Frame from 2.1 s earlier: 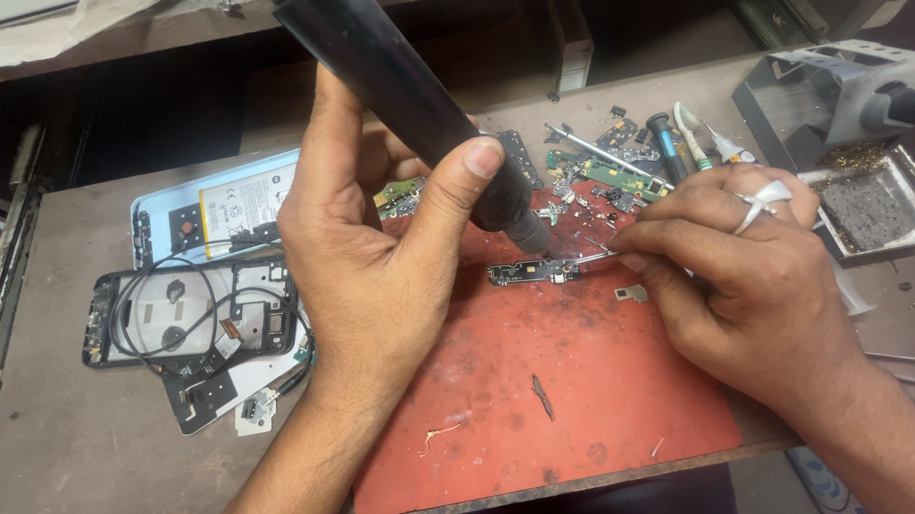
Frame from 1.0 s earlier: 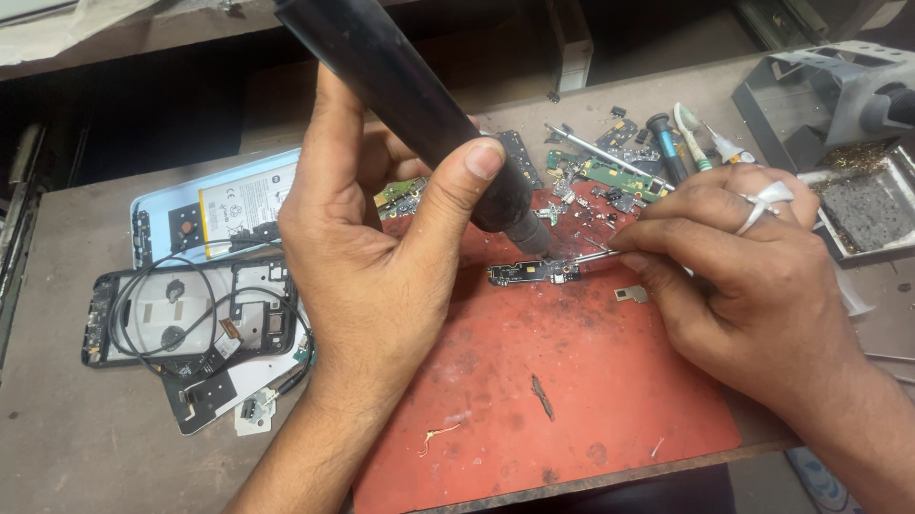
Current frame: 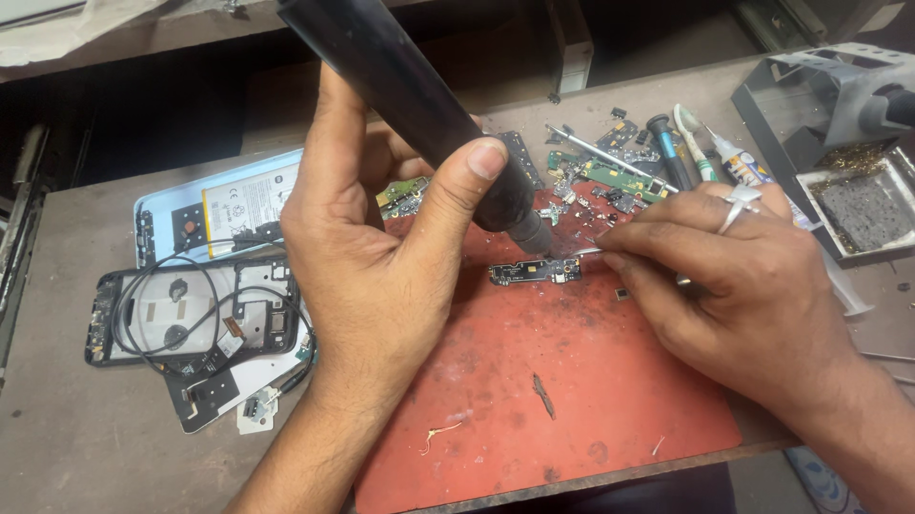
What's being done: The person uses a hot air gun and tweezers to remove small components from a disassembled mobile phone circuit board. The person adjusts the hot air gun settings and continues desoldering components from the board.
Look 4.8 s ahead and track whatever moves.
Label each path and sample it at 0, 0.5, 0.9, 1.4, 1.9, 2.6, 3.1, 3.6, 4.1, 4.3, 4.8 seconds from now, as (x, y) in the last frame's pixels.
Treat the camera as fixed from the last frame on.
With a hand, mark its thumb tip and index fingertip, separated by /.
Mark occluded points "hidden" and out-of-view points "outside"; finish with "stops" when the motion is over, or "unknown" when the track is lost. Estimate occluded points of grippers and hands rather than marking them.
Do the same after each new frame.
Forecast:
black hot air gun: (417, 111) (396, 98) (408, 103) (414, 107) (416, 110) (416, 111) (415, 110) (421, 113) (429, 117) stops
left hand: (487, 143)/(355, 7) (464, 131)/outside (478, 137)/(344, 3) (484, 144)/(353, 12) (477, 159)/(349, 36) (492, 135)/outside (477, 149)/(347, 21) (489, 146)/(348, 10) (504, 141)/outside (496, 158)/(362, 22) (513, 156)/(380, 17)

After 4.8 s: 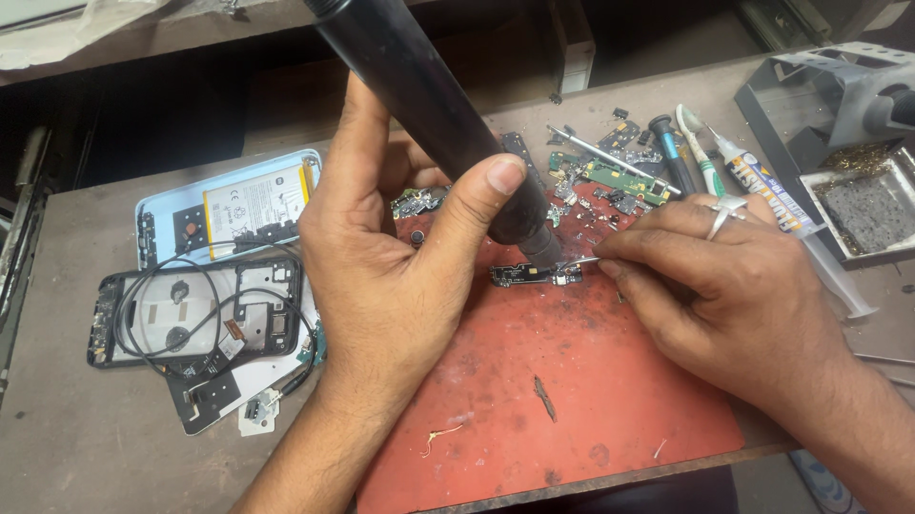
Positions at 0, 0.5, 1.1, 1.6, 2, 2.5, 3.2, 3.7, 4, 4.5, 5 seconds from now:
black hot air gun: (439, 123) (434, 121) (438, 123) (432, 121) (432, 120) (435, 122) (437, 122) (440, 124) (416, 113) (407, 110) (409, 111)
left hand: (516, 159)/(385, 21) (511, 158)/(383, 20) (508, 167)/(383, 34) (510, 158)/(384, 32) (505, 153)/(367, 13) (505, 172)/(381, 44) (507, 169)/(379, 35) (518, 157)/(388, 16) (490, 149)/(353, 16) (486, 147)/(349, 30) (483, 149)/(356, 36)

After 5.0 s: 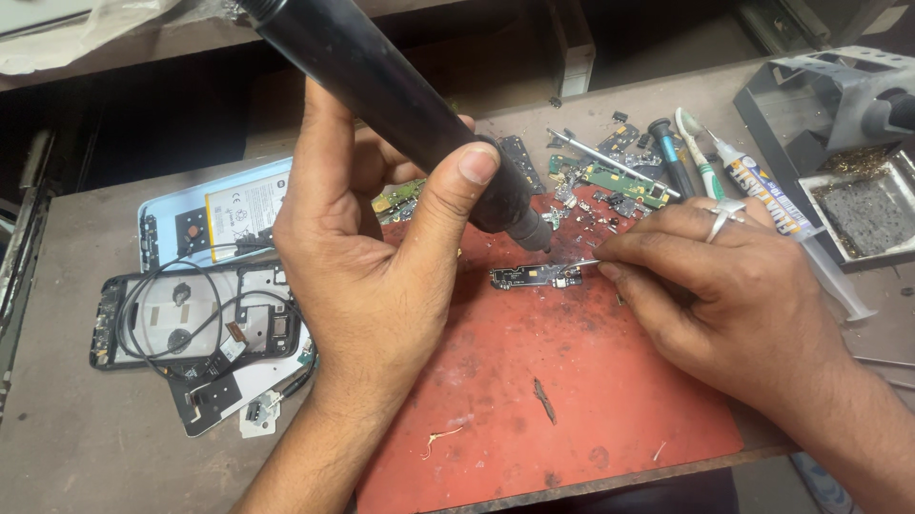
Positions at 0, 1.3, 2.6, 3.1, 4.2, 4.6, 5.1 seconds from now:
black hot air gun: (405, 116) (361, 98) (347, 97) stops
curved-tip metal tweezers: (595, 261) (715, 188) (702, 215) (701, 212) (678, 214) (682, 211) (670, 212)
left hand: (480, 153)/(352, 42) (452, 138)/(347, 44) (449, 145)/(286, 19) (452, 141)/(288, 19) (458, 147)/(298, 22) (459, 145)/(292, 20) (459, 148)/(290, 25)
right hand: (616, 274)/(612, 255) (724, 199)/(725, 166) (715, 222)/(714, 198) (712, 219)/(711, 192) (692, 219)/(694, 204) (696, 216)/(697, 198) (682, 216)/(686, 198)

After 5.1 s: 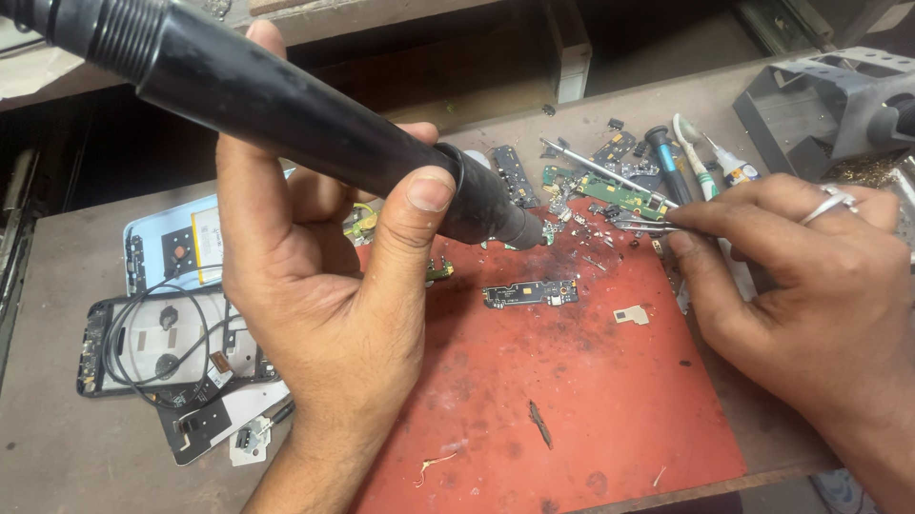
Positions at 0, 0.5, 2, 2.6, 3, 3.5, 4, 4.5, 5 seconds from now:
black hot air gun: (322, 130) (333, 135) (333, 135) (334, 135) (337, 130) (341, 130) (343, 129) (342, 129) (306, 132)
curved-tip metal tweezers: (665, 227) (677, 216) (632, 230) (640, 246) (661, 243) (671, 237) (680, 230) (690, 223) (772, 137)
left hand: (437, 174)/(258, 53) (445, 169)/(278, 57) (442, 170)/(276, 51) (442, 172)/(281, 57) (445, 171)/(289, 67) (445, 171)/(290, 61) (447, 170)/(294, 58) (446, 169)/(291, 57) (421, 168)/(254, 72)
right hand: (677, 231)/(681, 212) (689, 227)/(692, 203) (648, 243)/(650, 227) (654, 263)/(657, 242) (680, 247)/(687, 235) (675, 289)/(639, 257) (641, 284)/(629, 260) (685, 234)/(672, 225) (783, 173)/(734, 139)

